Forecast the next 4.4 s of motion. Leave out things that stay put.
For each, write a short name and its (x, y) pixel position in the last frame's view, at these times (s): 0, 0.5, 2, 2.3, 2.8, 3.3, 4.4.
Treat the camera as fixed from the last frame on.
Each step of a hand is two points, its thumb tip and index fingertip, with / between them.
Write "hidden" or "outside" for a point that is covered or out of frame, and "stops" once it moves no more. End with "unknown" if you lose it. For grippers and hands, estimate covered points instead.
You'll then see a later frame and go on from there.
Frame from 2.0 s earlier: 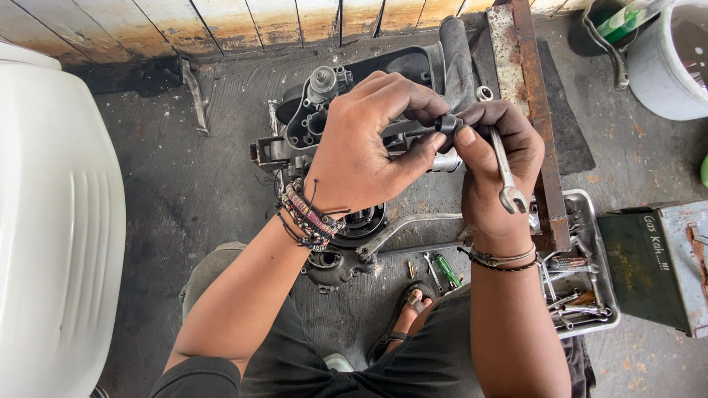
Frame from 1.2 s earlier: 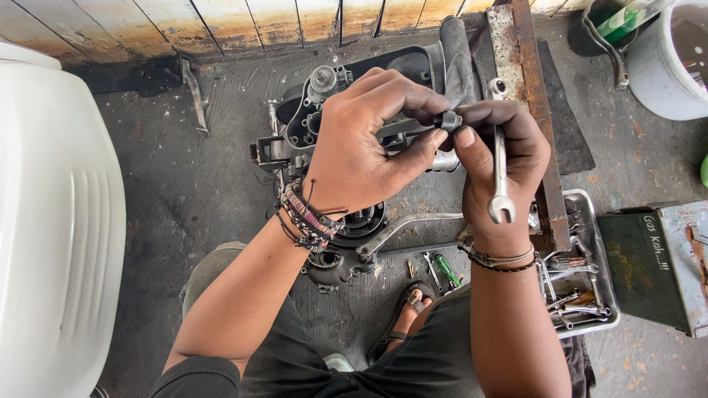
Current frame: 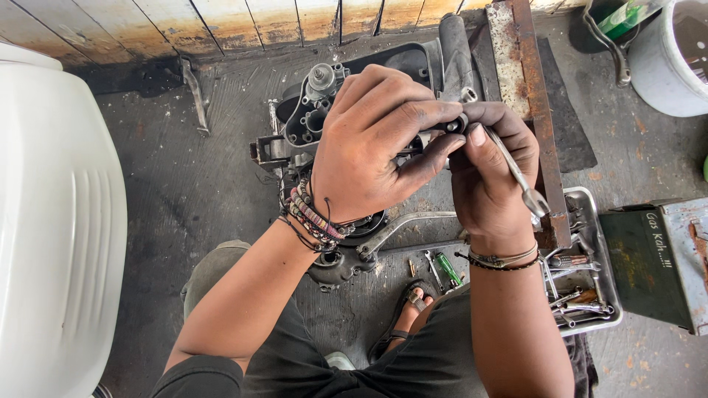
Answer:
silver combination wrench: (507, 157) (501, 154) (515, 213) (469, 232) (435, 254) (414, 268) (414, 269)
left hand: (461, 131)/(455, 112) (458, 133)/(447, 115) (490, 222)/(482, 213) (462, 222)/(454, 220) (407, 273)/(401, 275) (397, 271)/(391, 271) (388, 273)/(387, 271)
right hand: (474, 134)/(462, 119) (469, 132)/(462, 120) (500, 206)/(498, 196) (468, 228)/(471, 224) (429, 280)/(421, 274) (410, 283)/(402, 275) (409, 282)/(403, 272)

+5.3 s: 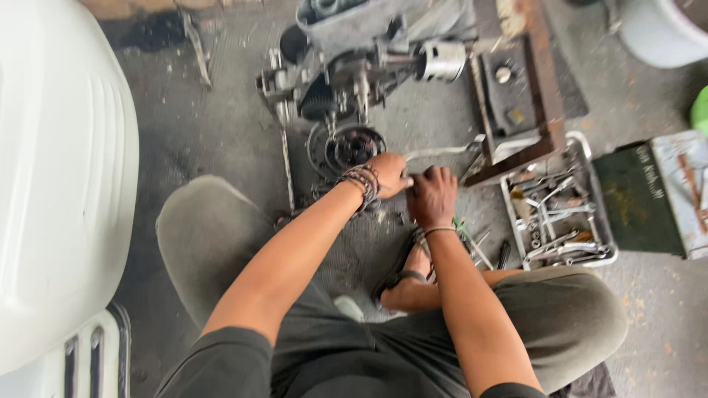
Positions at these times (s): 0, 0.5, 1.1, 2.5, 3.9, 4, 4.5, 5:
silver combination wrench: (407, 179) (420, 46) outside outside (455, 110) (465, 133) (457, 201) (429, 196)
green-handled screwdriver: (465, 234) (465, 234) (465, 234) (465, 234) (465, 234) (465, 234) (465, 234) (454, 223)
left hand: (412, 182)/(397, 186) (408, 33)/(396, 48) outside outside (445, 108)/(435, 125) (455, 128)/(446, 147) (441, 191)/(438, 207) (411, 193)/(411, 202)
right hand: (411, 187)/(413, 180) (425, 56)/(433, 44) outside outside (469, 118)/(464, 111) (478, 143)/(471, 135) (484, 216)/(495, 216) (454, 222)/(457, 224)

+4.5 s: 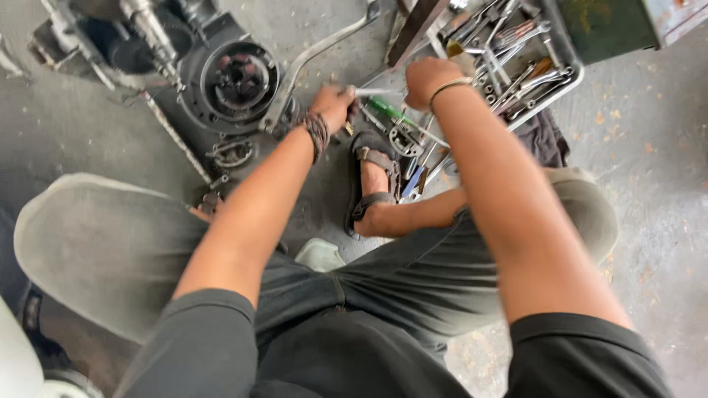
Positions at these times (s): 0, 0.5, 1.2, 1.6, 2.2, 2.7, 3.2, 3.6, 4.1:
silver combination wrench: (374, 92) (353, 93) (362, 95) (352, 131) (331, 116) stops
green-handled screwdriver: (400, 118) (390, 114) (405, 101) (398, 122) outside hidden hidden hidden hidden
left hand: (353, 86)/(357, 108) (331, 98)/(337, 108) (342, 95)/(332, 111) (337, 142)/(329, 150) (293, 27)/outside unknown
right hand: (409, 98)/(422, 92) (390, 112)/(394, 113) (403, 95)/(402, 92) (391, 119)/(389, 110) outside unknown

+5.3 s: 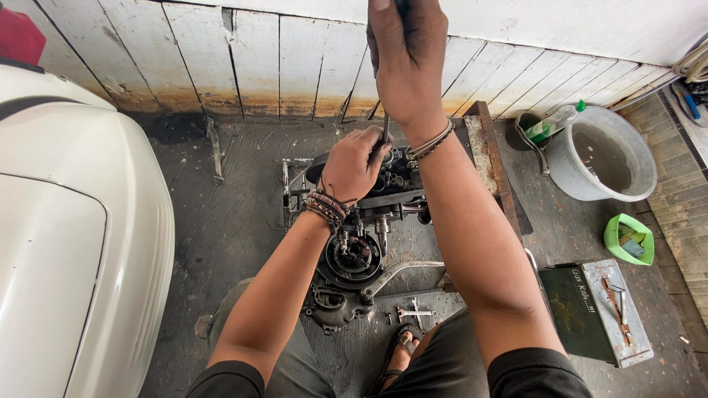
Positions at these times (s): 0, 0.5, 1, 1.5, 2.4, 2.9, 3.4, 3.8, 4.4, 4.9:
green-handled screwdriver: (391, 77) (390, 85) (388, 61) (386, 78) (396, 77) (398, 90) (399, 87) (389, 85) (399, 83) (387, 81)
right hand: outside/(372, 20) (387, 5)/(384, 52) (374, 4)/outside (378, 18)/outside (378, 122)/(392, 126) (383, 124)/(393, 131) (384, 125)/(393, 132) (381, 124)/(394, 121) (390, 111)/(385, 104) (379, 100)/(367, 98)

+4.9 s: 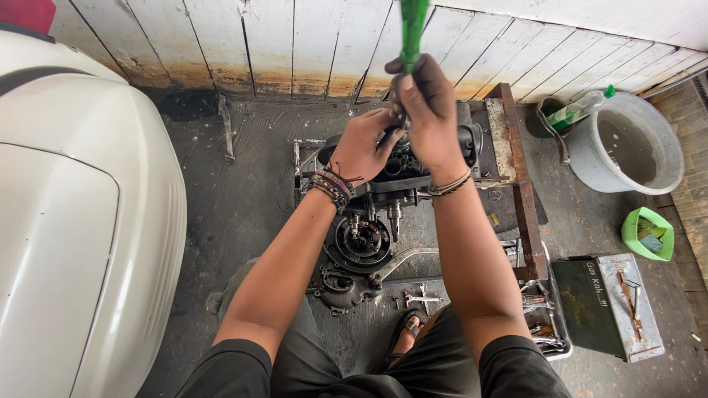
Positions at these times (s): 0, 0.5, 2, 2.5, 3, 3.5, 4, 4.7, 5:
green-handled screwdriver: (410, 55) (406, 59) (427, 56) (419, 64) (416, 65) (418, 67) (421, 66) (415, 63) (413, 64)
right hand: (401, 77)/(388, 75) (400, 78)/(388, 81) (407, 102)/(414, 105) (406, 106)/(405, 102) (405, 108)/(404, 101) (409, 107)/(400, 97) (403, 108)/(401, 90) stops

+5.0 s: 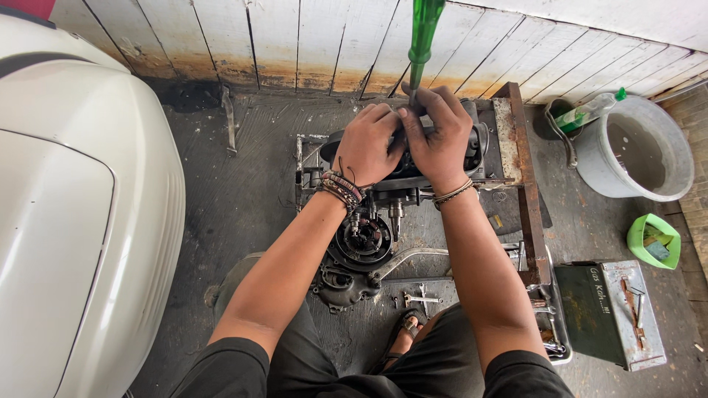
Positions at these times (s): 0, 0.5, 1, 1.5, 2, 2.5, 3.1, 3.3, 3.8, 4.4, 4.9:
green-handled screwdriver: (419, 57) (431, 55) (427, 56) (445, 49) (446, 52) (456, 50) (454, 46) (454, 46) (462, 45) (545, 76) (525, 97)
right hand: (404, 104)/(405, 86) (409, 100)/(409, 84) (407, 105)/(405, 83) (416, 98)/(415, 82) (417, 99)/(416, 85) (424, 99)/(420, 84) (428, 96)/(422, 80) (428, 97)/(422, 80) (434, 94)/(426, 78) (490, 119)/(481, 105) (475, 122)/(480, 111)

